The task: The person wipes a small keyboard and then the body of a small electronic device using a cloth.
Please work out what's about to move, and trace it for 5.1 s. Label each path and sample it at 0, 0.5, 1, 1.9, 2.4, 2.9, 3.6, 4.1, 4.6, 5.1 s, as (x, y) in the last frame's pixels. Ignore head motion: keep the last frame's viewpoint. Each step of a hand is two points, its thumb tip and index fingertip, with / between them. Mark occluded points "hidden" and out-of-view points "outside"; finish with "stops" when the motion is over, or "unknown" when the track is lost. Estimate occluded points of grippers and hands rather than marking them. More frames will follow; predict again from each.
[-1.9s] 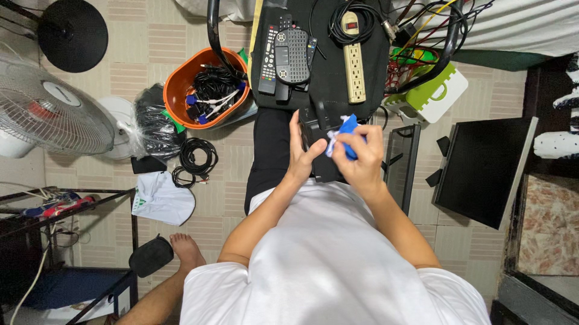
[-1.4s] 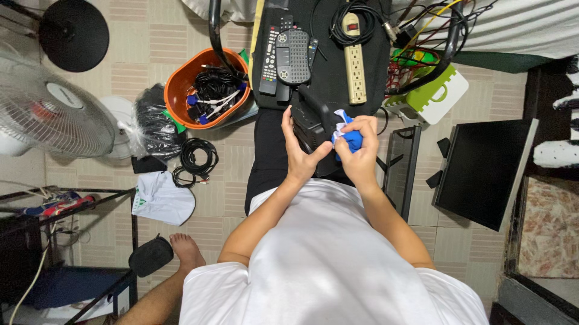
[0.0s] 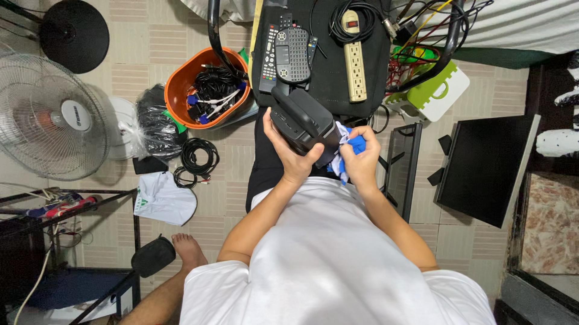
black portable speaker: (304, 125) (306, 131) (319, 131) (332, 143) (334, 149) stops
blue and white cloth: (348, 149) (349, 152) (357, 145) (376, 138) (345, 127) (376, 119) (368, 116) (367, 119) (367, 137) (364, 127)
left hand: (321, 144)/(269, 110) (304, 142)/(268, 107) (325, 136)/(290, 103) (326, 134)/(314, 111) (335, 142)/(320, 116) (325, 138)/(313, 116) (329, 142)/(315, 119) (328, 141)/(318, 121) (323, 138)/(325, 126) (327, 140)/(322, 120)
right hand: (345, 145)/(350, 139) (345, 154)/(350, 144) (364, 144)/(368, 130) (395, 128)/(388, 118) (341, 136)/(345, 127) (370, 121)/(376, 112) (358, 119)/(366, 110) (357, 124)/(364, 116) (368, 123)/(367, 116) (344, 135)/(359, 112)

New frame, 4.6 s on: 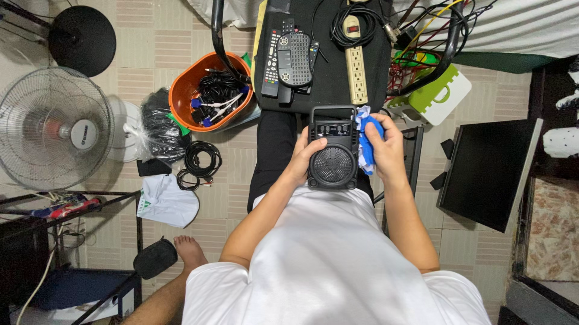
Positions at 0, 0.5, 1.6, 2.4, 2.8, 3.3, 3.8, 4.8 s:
black portable speaker: (332, 150) (332, 150) (328, 151) (313, 139) (307, 133) (302, 129) (303, 128) (305, 122)
blue and white cloth: (366, 138) (363, 128) (357, 130) (343, 141) (352, 145) (337, 154) (328, 151) (333, 156)
left hand: (323, 139)/(325, 128) (326, 141)/(321, 122) (329, 142)/(313, 119) (301, 124)/(304, 119) (287, 120)/(309, 121) (280, 118)/(301, 115) (284, 119)/(280, 121) (286, 115)/(280, 112)
right hand: (367, 124)/(366, 117) (343, 136)/(357, 113) (339, 136)/(353, 120) (337, 146)/(338, 140) (346, 144)/(349, 138) (327, 159)/(331, 154) (317, 168)/(314, 160) (326, 165)/(326, 157)

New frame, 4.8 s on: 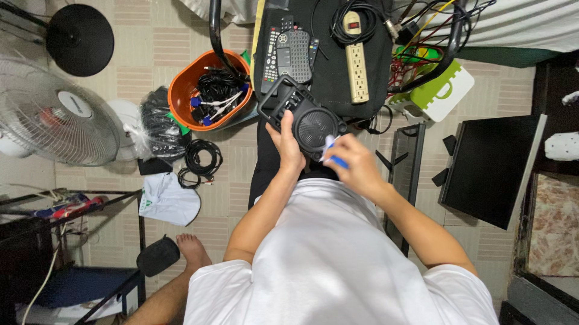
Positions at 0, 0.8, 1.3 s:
blue and white cloth: (334, 154) (336, 155) (362, 146)
right hand: (326, 163)/(327, 156) (320, 168)/(318, 160) (357, 136)/(357, 127)

